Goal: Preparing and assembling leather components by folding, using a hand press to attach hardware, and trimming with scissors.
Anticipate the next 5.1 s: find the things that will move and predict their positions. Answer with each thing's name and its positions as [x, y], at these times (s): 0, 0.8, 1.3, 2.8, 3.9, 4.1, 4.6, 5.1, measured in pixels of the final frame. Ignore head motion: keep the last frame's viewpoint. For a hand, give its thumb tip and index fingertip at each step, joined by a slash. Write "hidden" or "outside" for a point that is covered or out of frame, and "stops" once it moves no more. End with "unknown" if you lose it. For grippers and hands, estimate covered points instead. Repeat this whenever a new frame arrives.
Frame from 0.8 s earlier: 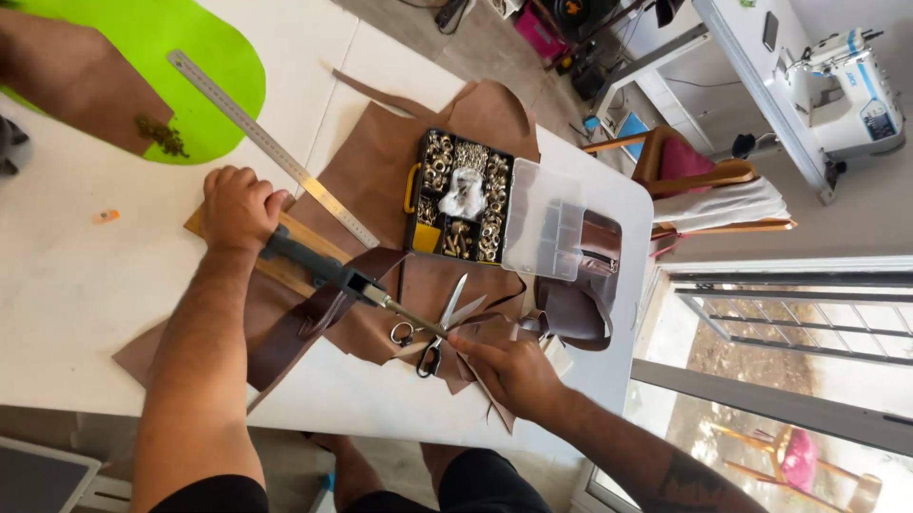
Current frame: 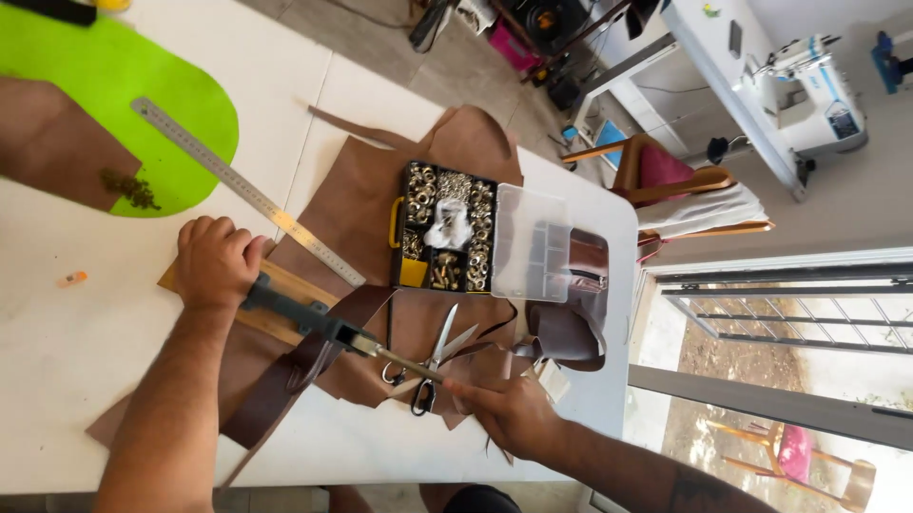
dark brown leather piece with strap: [302, 365] [358, 338] [361, 325] [369, 374] outside outside outside outside
hand press with blue-handled lever and wooden base: [305, 318] [316, 320] [324, 333] [284, 326] stops
left hand: [261, 231]/[246, 246] [344, 334]/[329, 324] [341, 335]/[326, 325] [363, 392]/[347, 370] outside outside outside outside
right hand: [471, 399]/[450, 378] [496, 420]/[468, 396] [507, 431]/[485, 420] outside/[547, 504] outside outside outside outside

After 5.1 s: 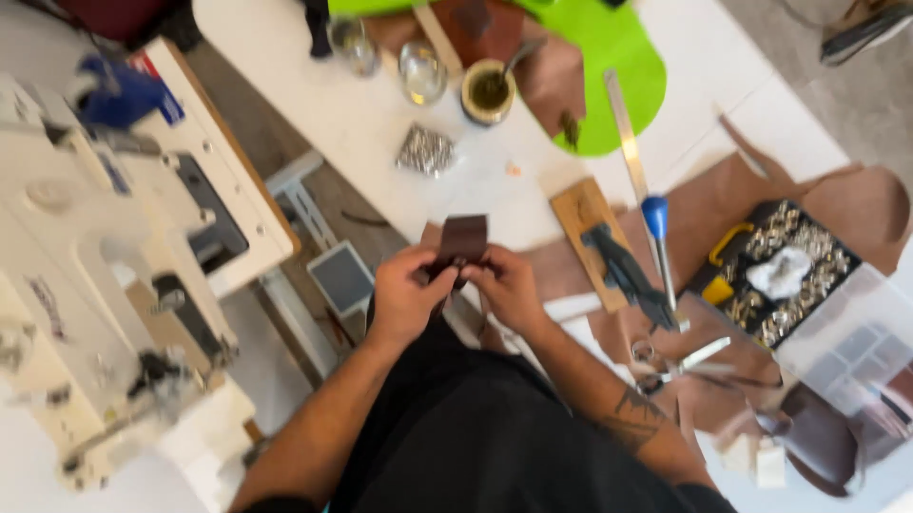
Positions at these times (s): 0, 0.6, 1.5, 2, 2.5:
dark brown leather piece with strap: [461, 245] outside outside outside outside
left hand: [455, 272]/[444, 264] outside [212, 7]/[196, 1] unknown
right hand: [460, 273]/[467, 265] outside outside outside outside

